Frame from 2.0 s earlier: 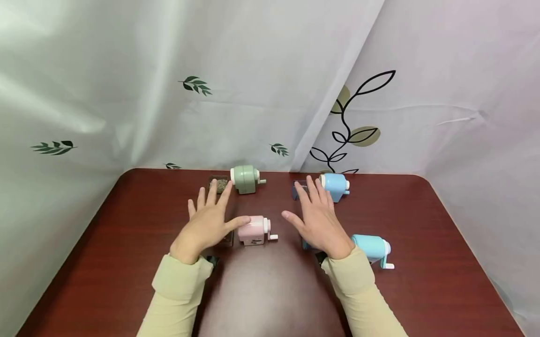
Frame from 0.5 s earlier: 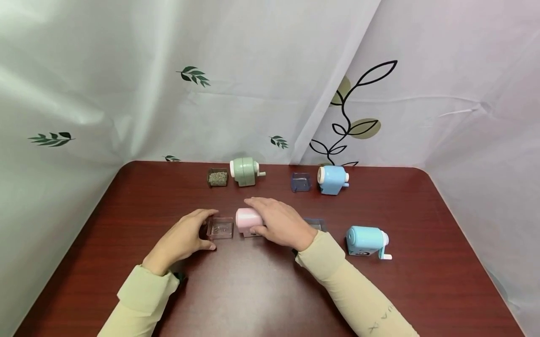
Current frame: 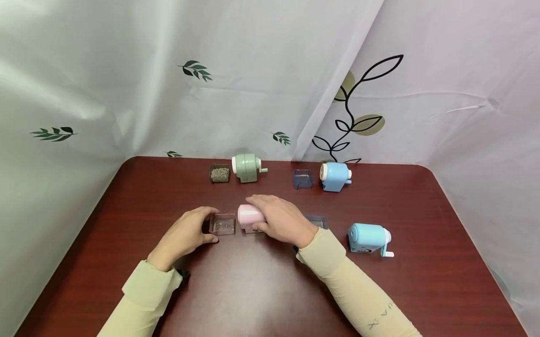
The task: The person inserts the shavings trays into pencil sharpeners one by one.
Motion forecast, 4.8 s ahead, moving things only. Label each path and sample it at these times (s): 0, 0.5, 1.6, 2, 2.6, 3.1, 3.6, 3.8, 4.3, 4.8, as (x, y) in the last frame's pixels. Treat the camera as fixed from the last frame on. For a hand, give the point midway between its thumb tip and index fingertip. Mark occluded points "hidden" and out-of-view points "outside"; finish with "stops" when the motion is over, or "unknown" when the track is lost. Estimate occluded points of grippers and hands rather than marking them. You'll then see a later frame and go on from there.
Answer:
clear pinkish shavings tray: (223, 224) (225, 223) (231, 223) (234, 224) (237, 223) (240, 224) (243, 226) (243, 226) (246, 227) (248, 228)
left hand: (211, 228) (212, 228) (220, 227) (223, 228) (227, 226) (231, 225) (235, 225) (235, 225) (237, 226) (240, 224)

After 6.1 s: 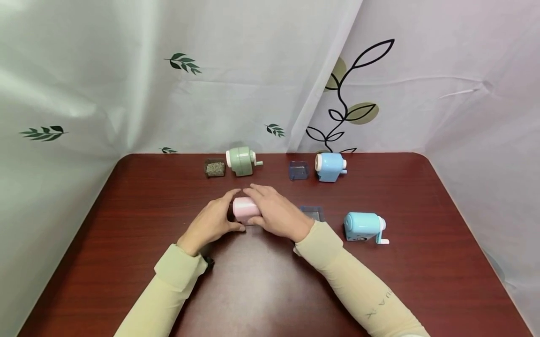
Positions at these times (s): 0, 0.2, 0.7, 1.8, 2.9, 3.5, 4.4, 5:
clear gray-blue shavings tray: (313, 213) (313, 213) (313, 213) (313, 213) (311, 217) (318, 222) (328, 228) (336, 228)
left hand: (238, 210) (238, 207) (255, 205) (307, 217) (306, 220) (313, 225) (324, 236) (331, 236)
right hand: (241, 206) (247, 201) (293, 192) (350, 222) (356, 227) stops

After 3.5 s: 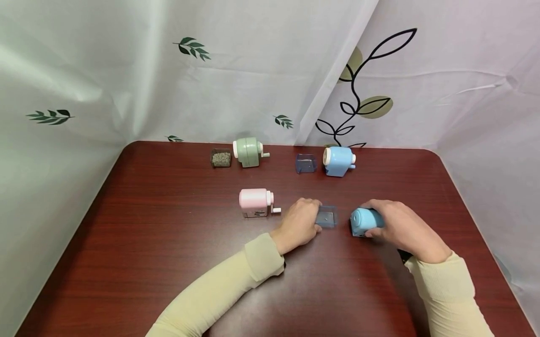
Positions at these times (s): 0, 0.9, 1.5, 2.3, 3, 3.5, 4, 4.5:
clear gray-blue shavings tray: (326, 217) (336, 224) (343, 225) (345, 226) (349, 227) (351, 228) hidden hidden
left hand: (319, 220) (329, 231) (337, 231) (342, 229) (348, 231) (348, 231) (350, 231) (353, 229)

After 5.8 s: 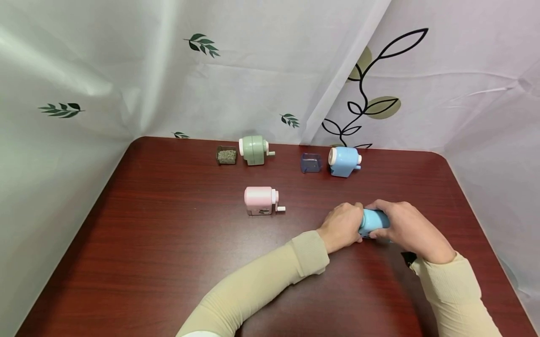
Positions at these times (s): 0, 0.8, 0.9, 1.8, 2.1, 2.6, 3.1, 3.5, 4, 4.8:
left hand: (361, 229) (362, 223) (364, 221) (249, 143) (225, 143) (216, 152) (217, 155) (217, 155) (218, 155) (224, 157)
right hand: (367, 226) (368, 224) (368, 224) (326, 177) (300, 158) (275, 142) (257, 140) (246, 138) (245, 144) (247, 144)

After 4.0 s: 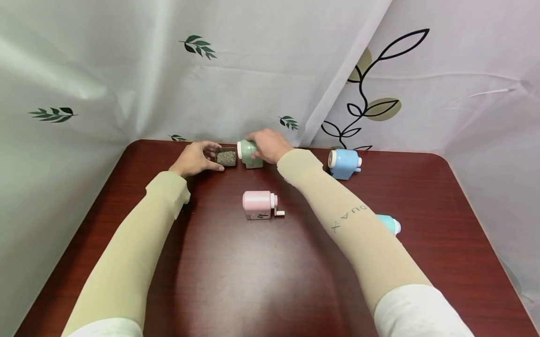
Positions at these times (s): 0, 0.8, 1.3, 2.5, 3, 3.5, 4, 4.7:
clear tray filled with shavings: (226, 158) (232, 160) (237, 161) (240, 161) (241, 162) hidden hidden hidden
left hand: (216, 158) (222, 160) (227, 161) (233, 159) (237, 160) stops

